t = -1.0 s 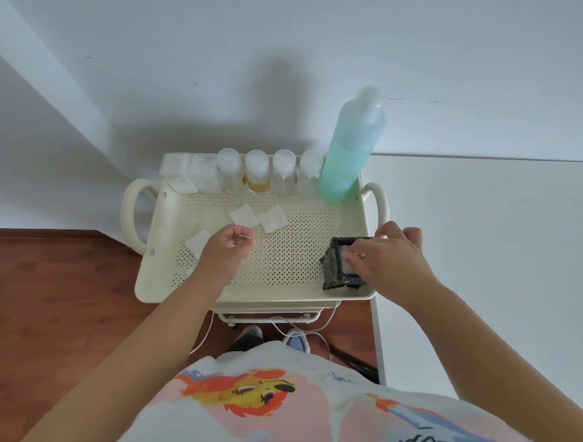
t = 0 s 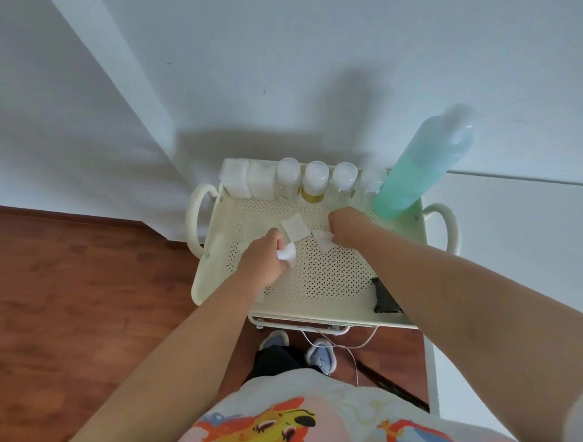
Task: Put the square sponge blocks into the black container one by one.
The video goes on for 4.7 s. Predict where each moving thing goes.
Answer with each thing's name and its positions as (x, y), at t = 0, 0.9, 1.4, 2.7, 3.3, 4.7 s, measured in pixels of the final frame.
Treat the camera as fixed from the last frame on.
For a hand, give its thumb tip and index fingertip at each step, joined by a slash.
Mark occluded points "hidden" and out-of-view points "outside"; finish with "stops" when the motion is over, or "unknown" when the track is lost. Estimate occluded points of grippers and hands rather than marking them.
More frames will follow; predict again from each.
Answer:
white square sponge block: (287, 252) (374, 262) (398, 265) hidden hidden hidden
white square sponge block: (324, 240) (430, 280) (426, 285) hidden hidden hidden
white square sponge block: (294, 227) (294, 227) (294, 227) (294, 227) (292, 230) (423, 283)
white square sponge block: hidden (255, 284) (255, 284) (256, 278) (259, 287) (414, 257)
left hand: (285, 263)/(281, 248) (363, 265)/(372, 255) (383, 275)/(395, 256) (265, 281)/(247, 260) (265, 289)/(251, 274) (400, 249)/(405, 238)
right hand: (339, 235)/(336, 230) (442, 278)/(438, 268) (439, 285)/(432, 263) (328, 230)/(323, 221) (303, 231)/(297, 220) (434, 286)/(437, 286)

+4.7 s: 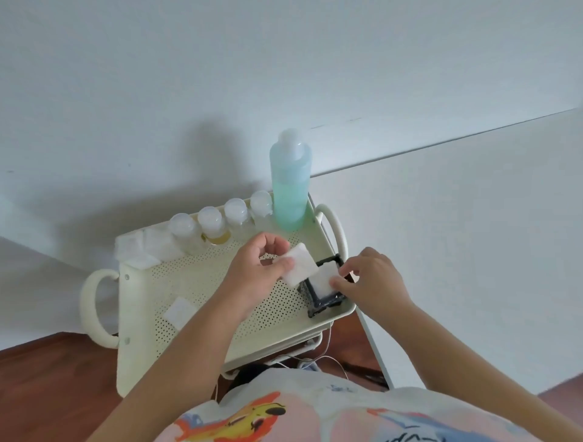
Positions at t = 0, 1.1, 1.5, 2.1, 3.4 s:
white square sponge block: (298, 264) (323, 277) (325, 281) (325, 281) hidden
white square sponge block: (179, 313) (179, 313) (182, 310) (198, 317) (336, 280)
left hand: (291, 261)/(289, 251) (268, 258)/(261, 250) (173, 308)/(165, 299) (192, 313)/(185, 303) (330, 280)/(331, 275)
right hand: (333, 277)/(336, 276) (338, 276)/(330, 272) (336, 285)/(326, 260) (334, 276)/(329, 267) (347, 298)/(337, 250)

